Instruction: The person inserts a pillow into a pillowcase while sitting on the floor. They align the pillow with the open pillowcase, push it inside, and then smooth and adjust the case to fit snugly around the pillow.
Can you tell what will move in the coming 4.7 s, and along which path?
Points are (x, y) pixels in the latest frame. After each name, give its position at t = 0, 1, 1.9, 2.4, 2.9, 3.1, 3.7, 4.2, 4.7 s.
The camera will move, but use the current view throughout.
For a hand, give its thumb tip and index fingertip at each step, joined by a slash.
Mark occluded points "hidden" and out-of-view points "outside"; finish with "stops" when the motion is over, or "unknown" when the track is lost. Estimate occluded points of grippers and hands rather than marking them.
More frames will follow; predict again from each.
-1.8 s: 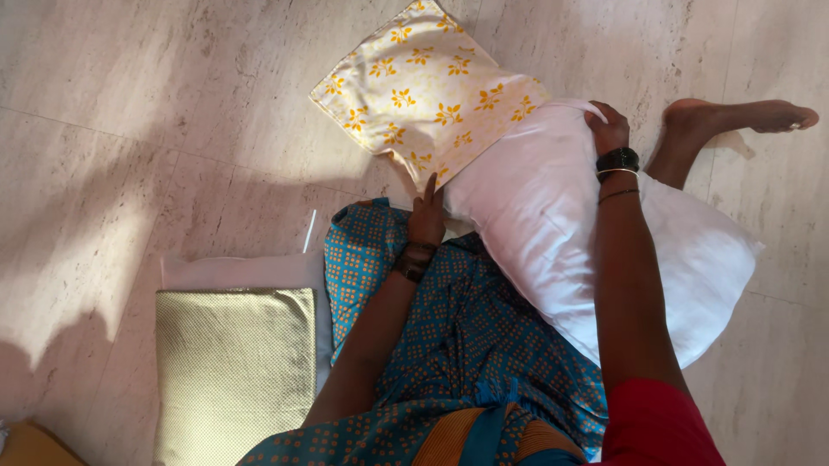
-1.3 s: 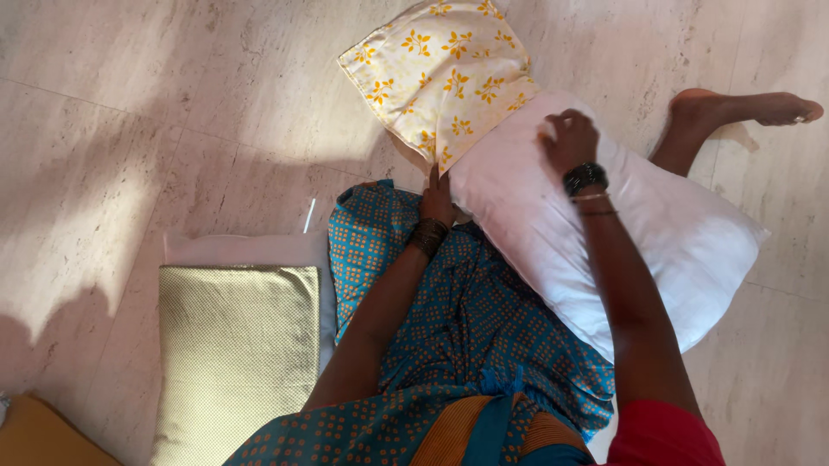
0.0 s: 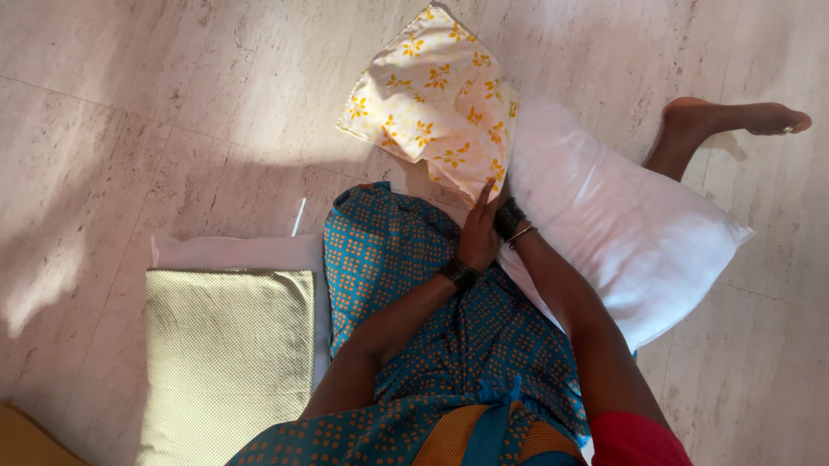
white pillow: (609, 227) (562, 224) (594, 232) (590, 236) (587, 217) (584, 221) (601, 223) (608, 212) (568, 240)
cream pillowcase with yellow leaf print: (438, 104) (407, 92) (455, 119) (471, 111) (463, 102) (461, 101) (485, 106) (486, 142) (461, 140)
left hand: (486, 224)/(497, 193) (468, 118)/(475, 101) (556, 178)/(554, 173) (433, 192)/(424, 185) (437, 185)/(438, 176) (446, 188)/(447, 181) (489, 203)/(482, 205) (533, 264)/(522, 262) (500, 273)/(489, 272)
right hand: (468, 174)/(465, 163) (518, 148)/(528, 111) (512, 160)/(515, 147) (519, 139)/(524, 122) (457, 201)/(456, 168) (466, 182)/(467, 175) (513, 150)/(516, 140) (487, 165)/(491, 149) (541, 197)/(536, 176)

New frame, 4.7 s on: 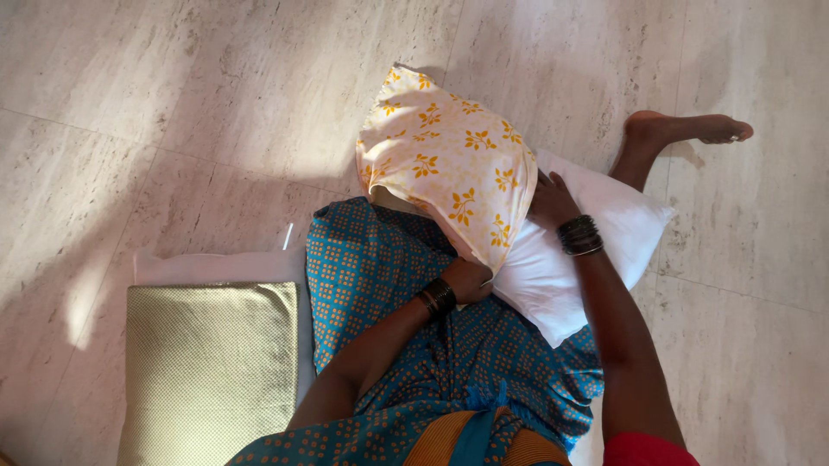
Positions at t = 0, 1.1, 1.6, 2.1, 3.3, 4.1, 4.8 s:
white pillow: (554, 252) (499, 238) (478, 232) (556, 273) (512, 311) (527, 255) (464, 287)
cream pillowcase with yellow leaf print: (447, 158) (378, 151) (374, 153) (412, 183) (427, 194) (437, 162) (425, 156)
left hand: (490, 286)/(479, 286) (476, 167)/(467, 151) (467, 154)/(462, 155) (537, 256)/(535, 251) (472, 297)/(485, 271) (474, 255)/(464, 260) (509, 200)/(501, 199)
right hand: (527, 211)/(521, 191) (476, 268)/(504, 252) (455, 256)/(488, 225) (445, 256)/(457, 233) (551, 295)/(545, 284) (591, 237)/(568, 221) (486, 251)/(480, 235)

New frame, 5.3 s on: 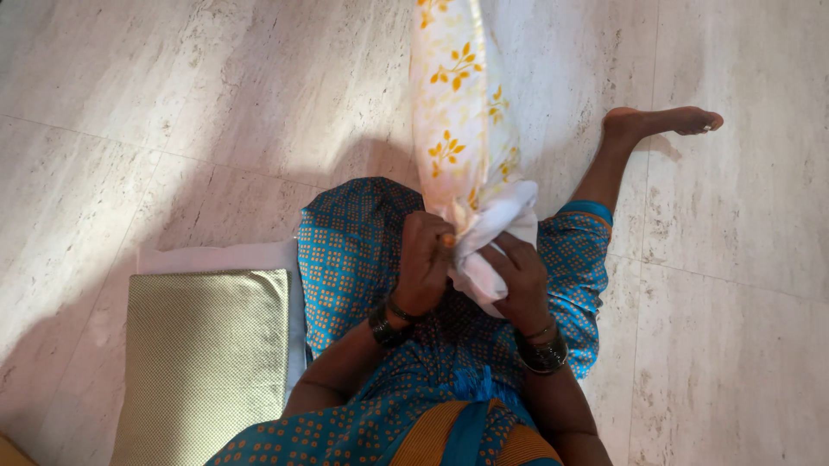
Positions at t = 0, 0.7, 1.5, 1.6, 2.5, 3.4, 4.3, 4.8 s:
white pillow: (492, 233) (438, 267) (448, 267) (446, 267) (454, 263) (406, 237) (379, 238) (491, 268)
cream pillowcase with yellow leaf print: (460, 110) (401, 146) (382, 142) (378, 139) (415, 136) (427, 136) (448, 146) (507, 132)
left hand: (451, 241)/(451, 239) (384, 216)/(379, 207) (413, 238)/(406, 230) (413, 234)/(405, 233) (404, 246)/(398, 232) (475, 250)/(468, 218) (435, 226)/(427, 197) (444, 236)/(434, 217)
right hand: (474, 277)/(482, 247) (410, 241)/(405, 215) (400, 186)/(402, 177) (398, 183)/(401, 174) (435, 172)/(440, 162) (486, 217)/(492, 201) (409, 237)/(405, 224) (385, 240)/(384, 232)

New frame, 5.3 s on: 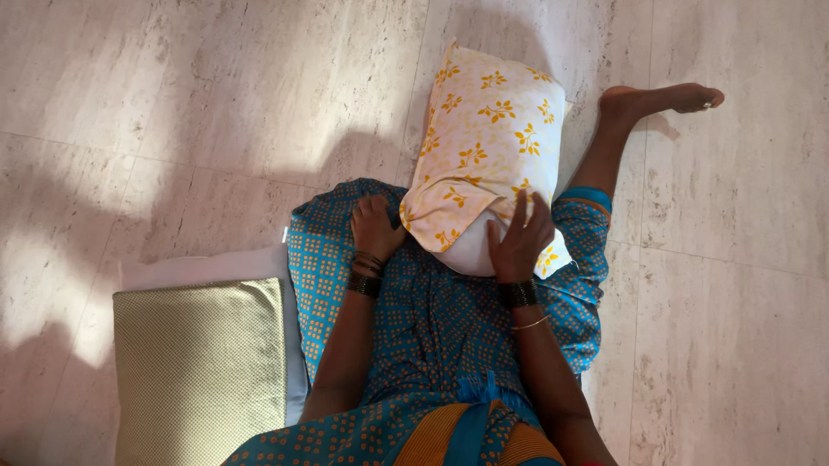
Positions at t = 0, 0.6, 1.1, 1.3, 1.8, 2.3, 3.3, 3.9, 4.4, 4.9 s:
white pillow: (471, 249) (449, 281) (446, 188) (449, 169) (601, 54) (557, 106) (536, 94) (536, 94) (561, 82) (547, 119)
cream pillowcase with yellow leaf print: (490, 149) (468, 171) (443, 168) (447, 155) (474, 55) (452, 118) (433, 107) (433, 107) (453, 97) (444, 115)
left hand: (412, 220)/(391, 201) (366, 232)/(375, 231) (387, 233)/(385, 233) (383, 228)/(386, 219) (389, 224)/(389, 221) (406, 222)/(392, 211) (438, 261)/(419, 262) (442, 261)/(422, 263) (429, 205)/(423, 198) (432, 102)/(416, 72)
right hand: (489, 222)/(519, 195) (464, 274)/(463, 261) (499, 137)/(494, 163) (490, 117)/(499, 112) (473, 141)/(461, 132) (477, 185)/(482, 182) (621, 117)/(642, 80) (449, 175)/(461, 156) (438, 178)/(442, 182) (411, 211)/(411, 211)

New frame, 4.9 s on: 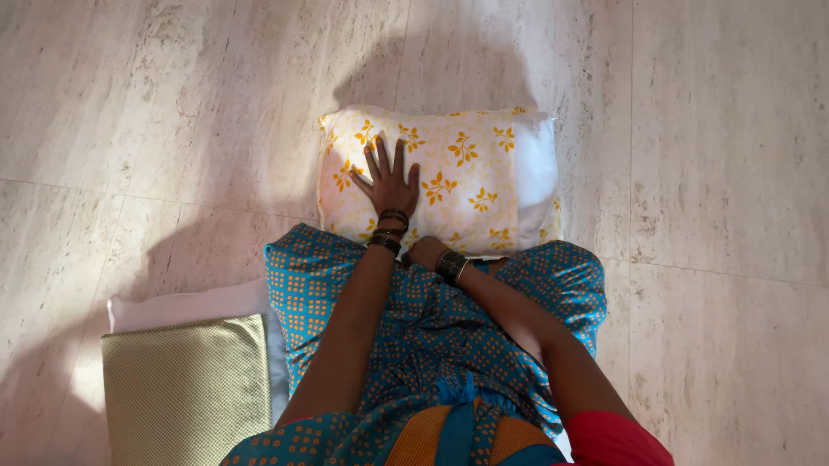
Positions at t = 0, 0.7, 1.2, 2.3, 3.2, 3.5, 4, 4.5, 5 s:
white pillow: (534, 175) (530, 170) (534, 151) (458, 172) (454, 164) (454, 164) (480, 175) (481, 180) (463, 195)
cream pillowcase with yellow leaf print: (430, 179) (428, 178) (430, 172) (405, 120) (413, 118) (414, 115) (409, 127) (394, 132) (404, 127)
left hand: (417, 166)/(400, 139) (416, 172)/(403, 145) (436, 193)/(415, 164) (429, 232)/(423, 217) (414, 223)/(402, 189) (416, 225)/(404, 197) (426, 228)/(429, 217) (431, 241)/(426, 230) (407, 206)/(398, 204)
right hand: (406, 266)/(406, 265) (455, 142)/(475, 117) (499, 180)/(516, 175) (486, 208)/(481, 195) (478, 226)/(467, 192) (466, 227)/(454, 197) (452, 214)/(446, 196) (421, 211)/(418, 204) (464, 230)/(458, 222)

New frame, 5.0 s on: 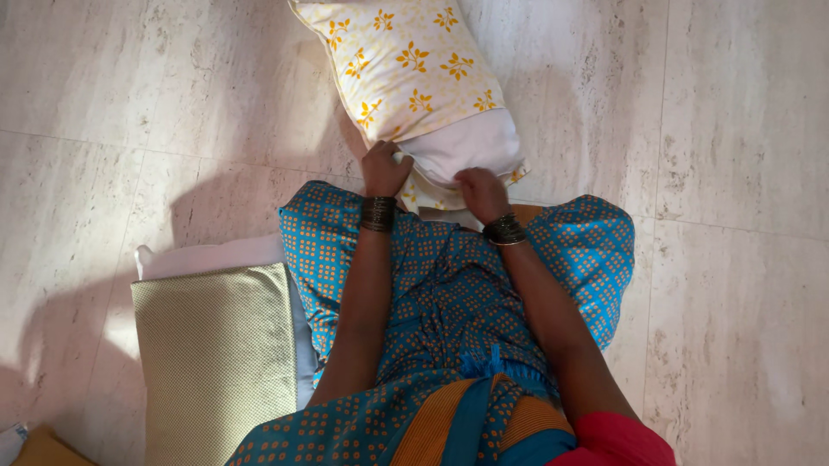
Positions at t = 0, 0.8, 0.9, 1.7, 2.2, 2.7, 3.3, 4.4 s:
white pillow: (466, 145) (471, 151) (472, 151) (452, 148) (428, 173) (408, 192) (428, 132) (467, 96)
cream pillowcase with yellow leaf print: (404, 67) (402, 93) (398, 93) (372, 98) (383, 96) (388, 97) (361, 101) (392, 91)
left hand: (406, 156)/(398, 153) (451, 200)/(437, 199) (453, 200)/(436, 202) (462, 174)/(459, 173) (487, 154)/(496, 126) (495, 138)/(499, 136) (415, 182)/(409, 186) (447, 176)/(449, 160)
right hand: (466, 183)/(460, 175) (494, 155)/(495, 155) (501, 154)/(500, 151) (481, 164)/(486, 163) (487, 168)/(493, 167) (509, 138)/(512, 129) (484, 174)/(483, 169) (464, 193)/(476, 187)

